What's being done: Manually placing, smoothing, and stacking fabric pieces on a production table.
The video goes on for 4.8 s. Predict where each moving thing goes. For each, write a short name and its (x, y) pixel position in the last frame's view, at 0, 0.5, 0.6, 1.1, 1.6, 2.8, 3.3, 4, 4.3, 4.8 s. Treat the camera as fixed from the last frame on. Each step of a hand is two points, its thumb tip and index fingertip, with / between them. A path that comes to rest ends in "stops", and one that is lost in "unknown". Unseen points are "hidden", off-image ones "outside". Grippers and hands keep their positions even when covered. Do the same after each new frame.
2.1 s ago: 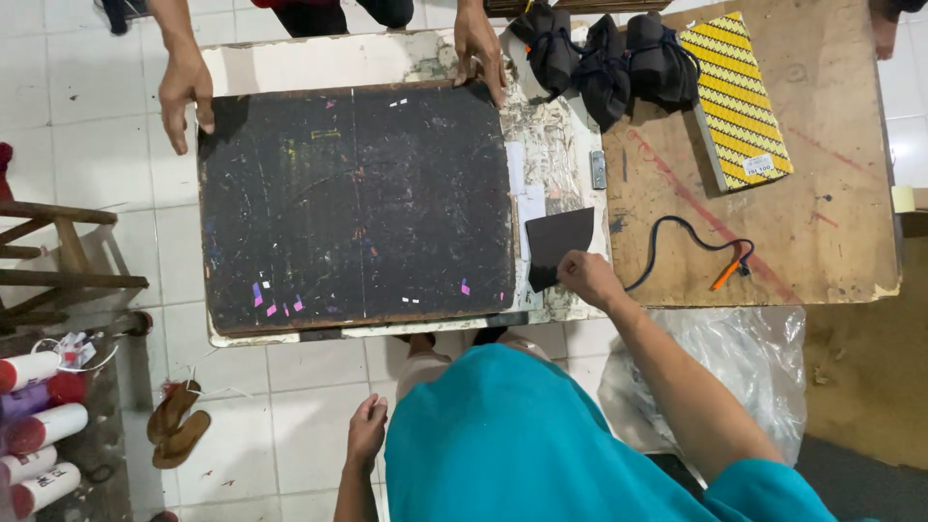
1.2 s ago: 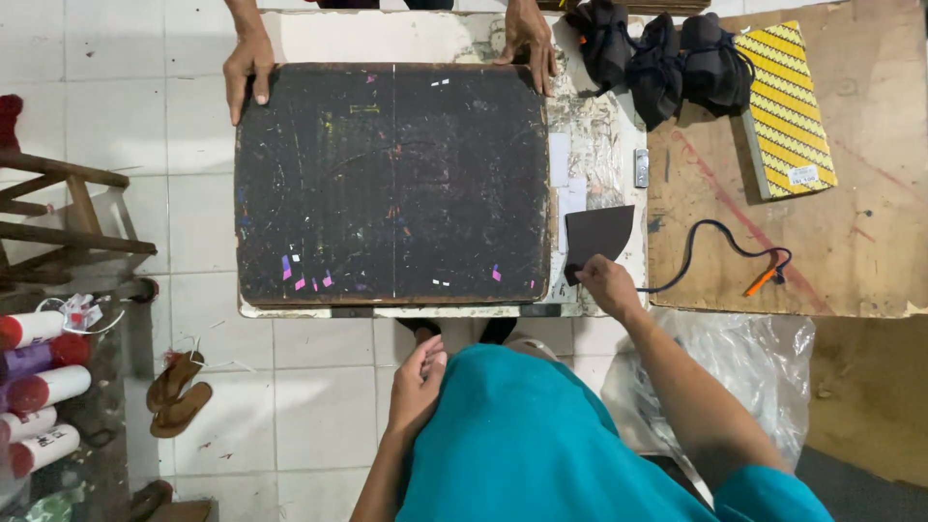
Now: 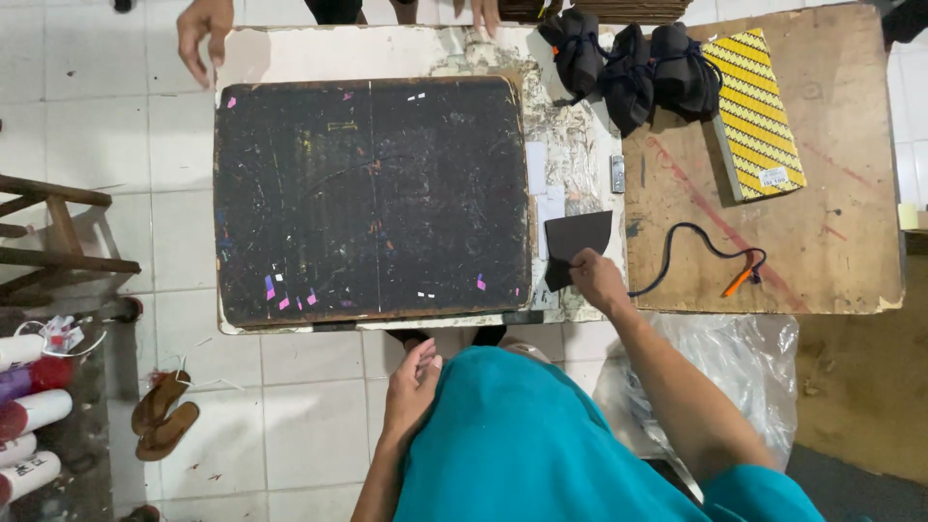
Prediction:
dark semicircular fabric piece: (574, 239) (540, 254) (492, 287) (417, 279) (356, 188) (376, 263) (372, 254) (363, 251) (366, 259) (366, 259)
left hand: (438, 361)/(433, 339) (475, 325)/(462, 279) (491, 325)/(461, 249) (365, 311)/(361, 303) (267, 218)/(275, 202) (310, 301)/(312, 296) (363, 309)/(367, 282) (355, 314)/(346, 270) (336, 324)/(323, 278) (431, 295)/(413, 246)
right hand: (573, 268)/(575, 266) (540, 249)/(531, 235) (499, 273)/(481, 261) (454, 245)/(454, 236) (439, 208)/(440, 208) (443, 298)/(444, 290) (413, 310)/(409, 286) (362, 267)/(377, 225) (428, 339)/(439, 291) (557, 287)/(560, 281)

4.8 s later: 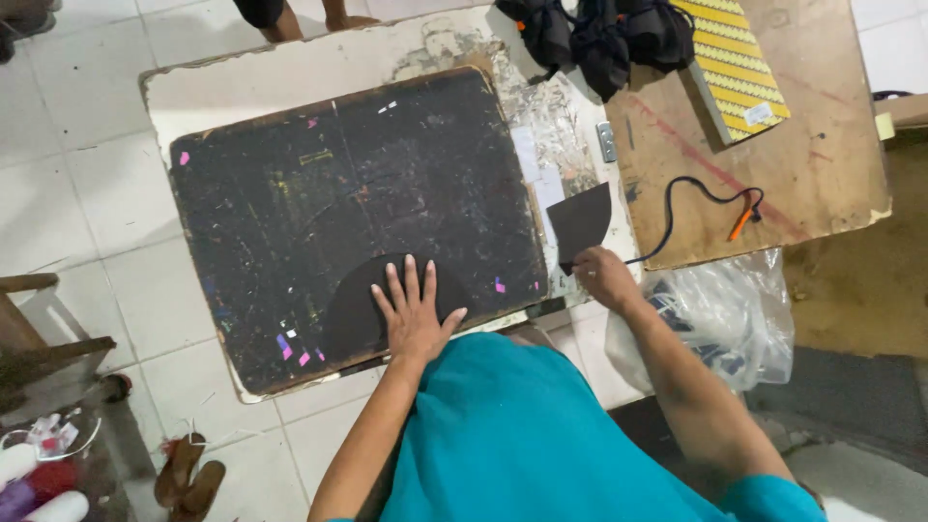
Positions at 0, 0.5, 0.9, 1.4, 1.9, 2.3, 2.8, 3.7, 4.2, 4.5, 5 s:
dark semicircular fabric piece: (580, 220) (590, 217) (615, 221) (483, 254) (354, 299) (331, 228) (336, 160) (370, 132) (332, 74) (319, 93) (343, 137)
left hand: (463, 313)/(431, 267) (478, 312)/(440, 263) (480, 317)/(441, 260) (443, 318)/(424, 263) (400, 298)/(381, 278) (348, 255)/(349, 229) (333, 233)/(328, 229) (378, 198)/(366, 197) (243, 117)/(248, 101) (272, 150)/(268, 136) (290, 191)/(289, 182)
right hand: (577, 269)/(578, 262) (572, 269)/(578, 266) (658, 194)/(659, 197) (527, 257)/(517, 242) (382, 302)/(399, 297) (360, 251)/(351, 243) (387, 147)/(374, 145) (390, 89)/(384, 80) (424, 57)/(425, 57) (405, 94)/(404, 105) (429, 166)/(431, 162)

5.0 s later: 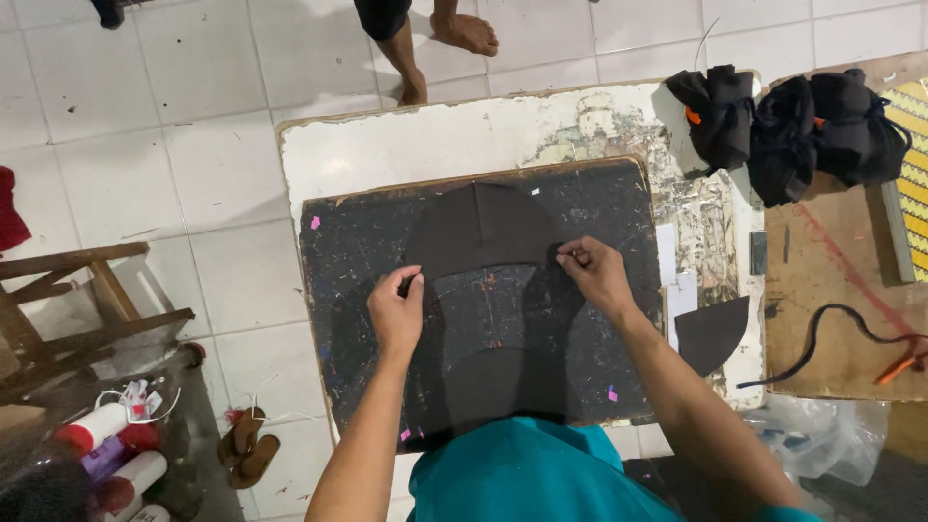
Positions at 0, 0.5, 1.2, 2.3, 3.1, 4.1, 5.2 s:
dark semicircular fabric piece: (710, 332) (710, 332) (710, 332) (710, 332) (712, 332) (797, 385) outside
left hand: (420, 279)/(420, 269) (419, 285)/(420, 277) (423, 289)/(419, 281) (449, 347)/(427, 308) (471, 487)/(462, 472) outside/(587, 491) outside
right hand: (562, 262)/(564, 255) (561, 268)/(560, 259) (559, 271)/(558, 258) (558, 360)/(573, 314) (685, 389)/(695, 382) (877, 378)/(876, 368) outside

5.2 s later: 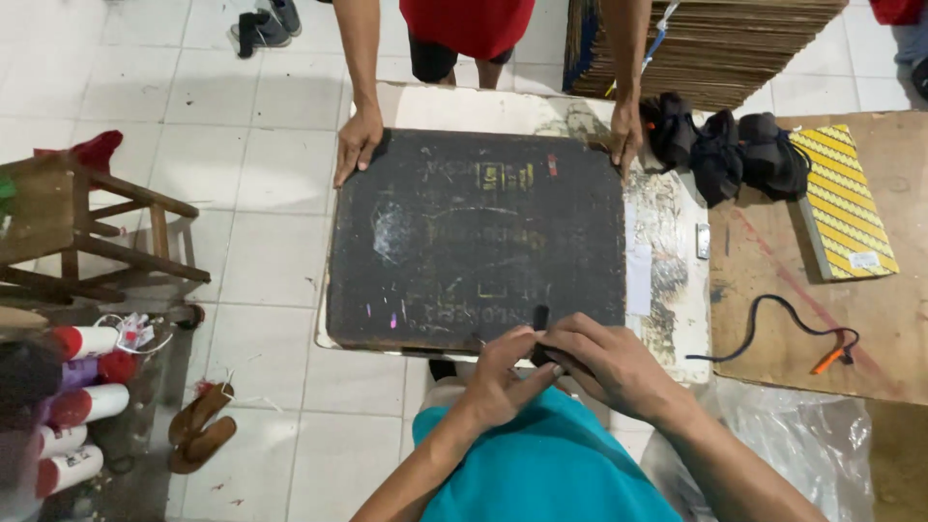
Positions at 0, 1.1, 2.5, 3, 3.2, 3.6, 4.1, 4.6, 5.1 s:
dark semicircular fabric piece: (542, 345) (478, 265) (475, 238) (476, 237) (476, 227) (460, 229) (478, 237) stops
left hand: (567, 371)/(560, 355) (419, 285)/(425, 277) (411, 250)/(414, 246) (424, 255)/(422, 250) (479, 260)/(484, 226) (456, 281)/(441, 241) (480, 288)/(473, 243) (524, 303)/(527, 262) (533, 301)/(536, 254)
right hand: (557, 357)/(540, 346) (536, 279)/(536, 286) (534, 269)/(535, 264) (537, 268)/(538, 264) (491, 253)/(499, 226) (459, 234)/(475, 199) (515, 326)/(530, 290) (776, 358)/(796, 356) (816, 316)/(826, 326)

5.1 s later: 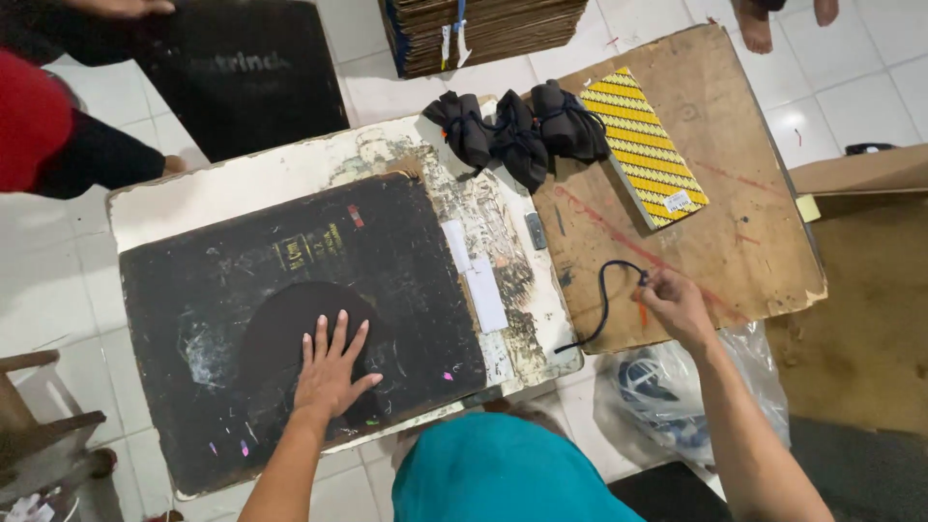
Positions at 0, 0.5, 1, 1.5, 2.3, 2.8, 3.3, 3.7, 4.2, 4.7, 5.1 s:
navy cord with orange tag: (606, 267) (374, 160) (380, 265) (437, 428) stops
bundle of dark fabric pieces: (461, 128) (461, 128) (461, 128) (461, 128) (452, 125) (476, 264) (353, 421) (294, 459) (278, 464) (294, 470) (353, 485)
navy cord with orange tag: (461, 125) (461, 125) (461, 125) (461, 125) (451, 129) (484, 263) (355, 417) (313, 448) outside (306, 467) (381, 504)
left hand: (378, 376)/(366, 324) (377, 382)/(362, 328) (361, 389)/(352, 335) (356, 396)/(350, 352) unknown
right hand: (644, 289)/(653, 298) (393, 87)/(376, 55) (418, 377)/(417, 362) (468, 406)/(466, 395) (453, 149)/(473, 104) (498, 269)/(488, 248) (394, 424)/(389, 392) (293, 484)/(301, 477) outside (305, 515)/(314, 500) outside/(453, 518)

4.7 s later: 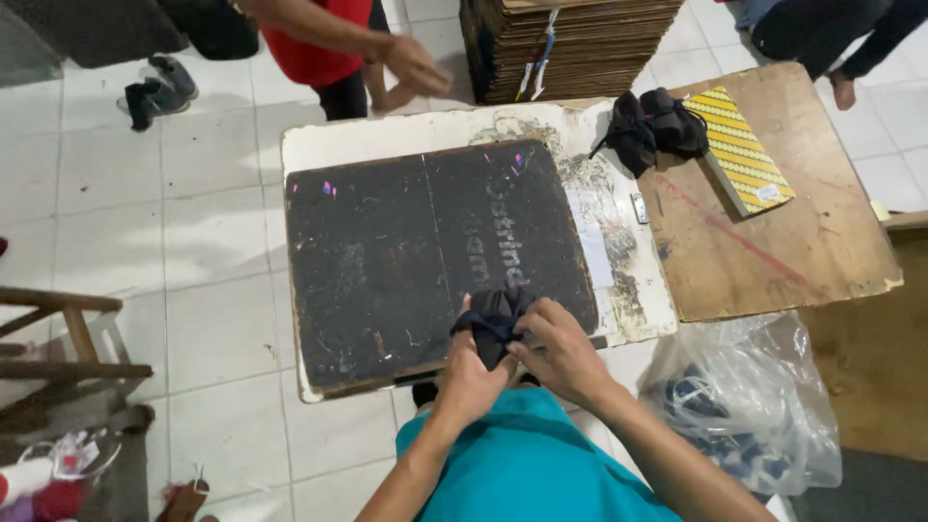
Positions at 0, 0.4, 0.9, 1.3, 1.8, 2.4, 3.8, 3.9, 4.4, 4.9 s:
bundle of dark fabric pieces: (493, 325) (539, 362) (509, 409) (527, 396) (512, 386) (430, 339) (379, 325) (387, 326) (400, 326) (380, 323)
navy cord with orange tag: (497, 328) (592, 343) (740, 297) (863, 238) (671, 253) (636, 250) stops
left hand: (517, 354)/(469, 298) (522, 374)/(539, 348) (503, 418)/(498, 390) (520, 406)/(530, 390) (501, 401)/(489, 355) (463, 370)/(455, 355) (424, 381)/(414, 327) (415, 373)/(404, 323) (383, 370)/(385, 331) (378, 369)/(391, 317)
right hand: (512, 354)/(522, 341) (675, 335)/(671, 338) (861, 235)/(851, 231) outside (668, 288)/(656, 259) (487, 344)/(479, 299) (419, 355)/(429, 297) (435, 340)/(436, 306) (473, 316)/(480, 285) (427, 360)/(414, 333)

